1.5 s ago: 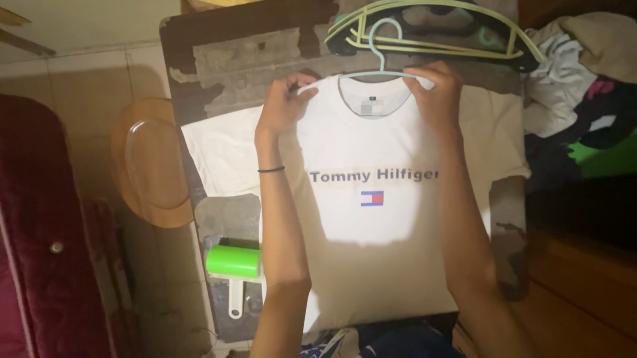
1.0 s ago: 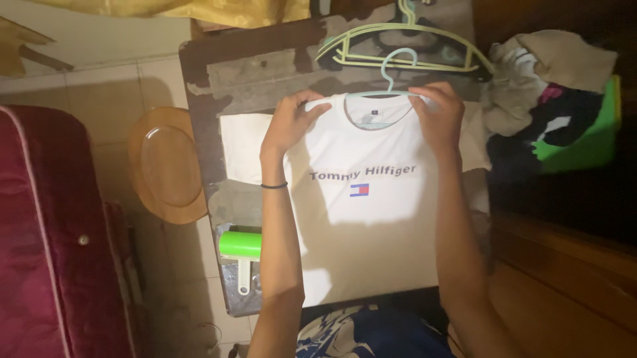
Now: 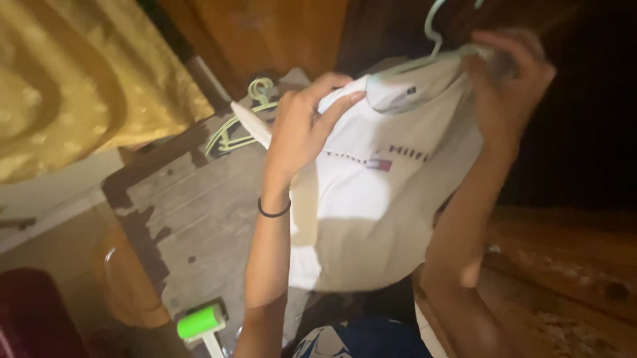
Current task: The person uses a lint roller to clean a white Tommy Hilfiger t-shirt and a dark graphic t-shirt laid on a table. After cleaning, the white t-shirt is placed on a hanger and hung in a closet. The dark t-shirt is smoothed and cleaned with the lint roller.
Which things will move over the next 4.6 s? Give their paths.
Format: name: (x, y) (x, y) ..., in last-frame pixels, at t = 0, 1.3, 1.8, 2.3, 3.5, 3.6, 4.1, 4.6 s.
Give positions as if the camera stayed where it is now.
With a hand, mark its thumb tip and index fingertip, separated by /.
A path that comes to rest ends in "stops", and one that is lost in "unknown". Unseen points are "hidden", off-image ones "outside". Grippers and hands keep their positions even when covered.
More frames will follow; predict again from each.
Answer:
white Tommy Hilfiger t-shirt: (373, 174) (453, 12) outside outside (459, 18) stops
dark graphic t-shirt: (413, 119) (413, 119) (413, 119) (413, 119) (451, 112) (452, 113) (458, 95) (571, 33)
left hand: (357, 98)/(346, 89) outside outside outside (409, 146)/(406, 116) (409, 144)/(410, 115) (419, 124)/(427, 99) (498, 115)/(485, 49)
right hand: (473, 62)/(477, 40) outside outside outside (446, 111)/(456, 111) (463, 107)/(462, 107) (460, 104)/(467, 108) (597, 75)/(623, 71)

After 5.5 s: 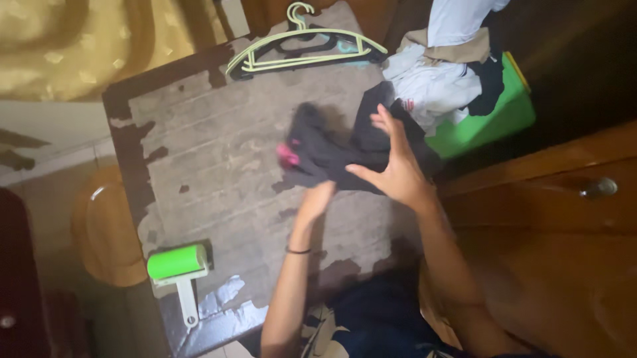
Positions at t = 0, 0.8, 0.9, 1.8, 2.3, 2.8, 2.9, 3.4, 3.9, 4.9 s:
dark graphic t-shirt: (353, 144) (317, 200) (316, 201) (331, 238) (310, 240) (317, 236) (316, 238) (310, 241) (365, 257) (305, 187)
left hand: (336, 171)/(337, 158) (307, 225)/(284, 207) (298, 220)/(285, 209) (265, 172)/(255, 165) (133, 221)/(122, 210) (280, 230)/(277, 218) (255, 218)/(254, 209) (191, 223)/(183, 209) (285, 222)/(280, 214) (181, 123)/(164, 115)
right hand: (351, 171)/(384, 108) (332, 195)/(327, 178) (334, 186)/(332, 154) (362, 186)/(363, 177) (408, 133)/(412, 130) (392, 144)/(401, 151) (398, 157)/(398, 148) (462, 186)/(451, 172) (501, 198)/(491, 183) (381, 77)/(396, 64)

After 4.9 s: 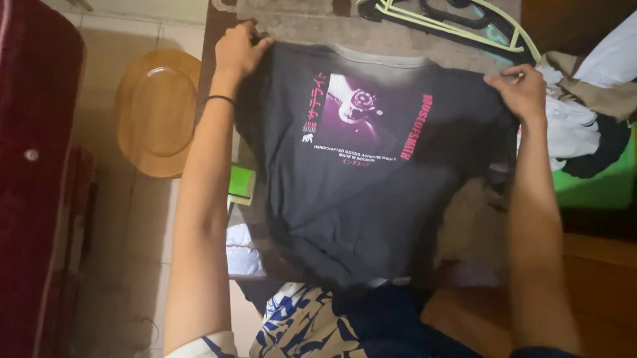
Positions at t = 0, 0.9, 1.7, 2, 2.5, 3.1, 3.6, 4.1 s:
dark graphic t-shirt: (363, 159) (358, 159) (359, 158) (359, 151) (359, 140) (345, 154) (348, 172) (351, 164)
left hand: (270, 40)/(256, 24) (294, 52)/(289, 36) (331, 67)/(310, 47) (332, 59)/(308, 32) (322, 47)/(306, 21) (343, 307)/(351, 284) (332, 264)/(327, 252) (195, 215)/(172, 212)
right hand: (486, 81)/(506, 74) (449, 85)/(455, 70) (417, 76)/(437, 57) (412, 67)/(437, 48) (422, 70)/(440, 49) (427, 228)/(429, 227) (364, 258)/(377, 243) (466, 231)/(455, 215)

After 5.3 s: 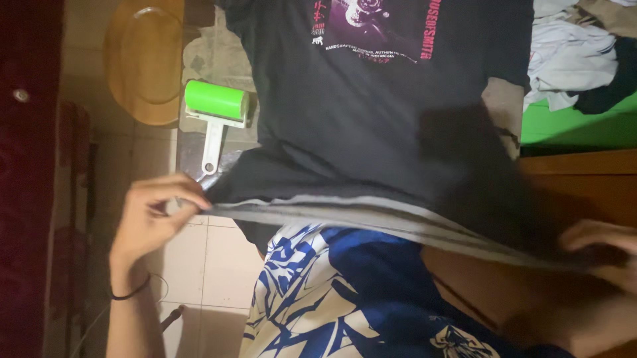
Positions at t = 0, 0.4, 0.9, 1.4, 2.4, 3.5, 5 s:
dark graphic t-shirt: (376, 85) (373, 100) (376, 101) (374, 98) (374, 98) (341, 94) (337, 91)
green lint roller with white handle: (215, 112) (215, 112) (215, 112) (215, 112) (350, 131) (340, 126) (340, 126)
left hand: (200, 204)/(211, 201) (220, 243)/(226, 248) (247, 222)/(250, 219) (271, 248)/(266, 243) (331, 148)/(334, 122) (222, 30)/(196, 18) (175, 49)/(136, 3)
right hand: (553, 256)/(538, 236) (448, 245)/(454, 241) (437, 224)/(440, 222) (411, 253)/(410, 241) (445, 130)/(442, 113) (220, 23)/(219, 18) (208, 16)/outside

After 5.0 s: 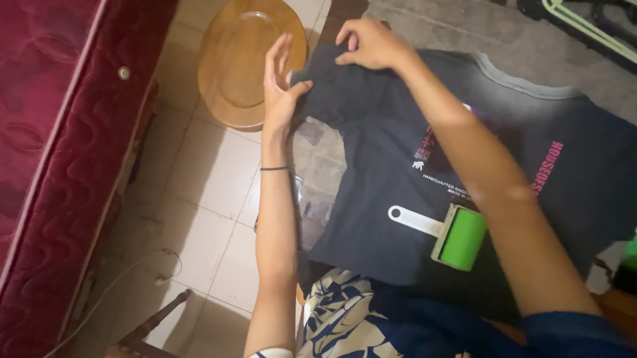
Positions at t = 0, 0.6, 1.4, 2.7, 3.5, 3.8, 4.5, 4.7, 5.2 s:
dark graphic t-shirt: (453, 174) (459, 191) (456, 175) (451, 183) (464, 169) (461, 171) (458, 176) stops
left hand: (306, 88)/(288, 37) (363, 94)/(368, 68) (420, 51)/(412, 24) (391, 83)/(382, 49) (348, 186)/(347, 155) (339, 200)/(327, 186) (316, 213)/(313, 189) (310, 220)/(310, 192) (294, 226)/(298, 195)
right hand: (339, 57)/(341, 40) (513, 101)/(522, 80) (577, 113)/(602, 96) (593, 155)/(620, 136) (553, 264)/(575, 243) (558, 285)/(579, 290) (562, 306)/(560, 315) (564, 312)/(564, 314) (560, 320)/(570, 317)

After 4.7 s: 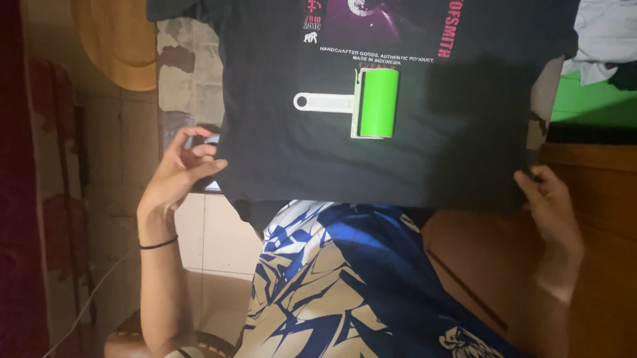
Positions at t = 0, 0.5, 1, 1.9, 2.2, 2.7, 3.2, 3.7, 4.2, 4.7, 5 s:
dark graphic t-shirt: (376, 70) (378, 71) (371, 81) (370, 77) (370, 77) (373, 73) (366, 75) (366, 77) (366, 71) (370, 66) (365, 78)
left hand: (222, 167)/(211, 136) (210, 179)/(201, 145) (199, 154)/(189, 129) (225, 90)/(217, 82) (209, 82)/(191, 76) (199, 63)/(186, 62) (205, 111)/(180, 100) (198, 108)/(177, 100) outside outside outside
right hand: (521, 174)/(523, 176) (520, 184)/(531, 178) (522, 163)/(530, 166) (525, 95)/(540, 115) (544, 90)/(552, 99) (548, 103)/(550, 110) (529, 133)/(532, 142) (540, 139)/(546, 145) (541, 43)/(560, 41) outside outside

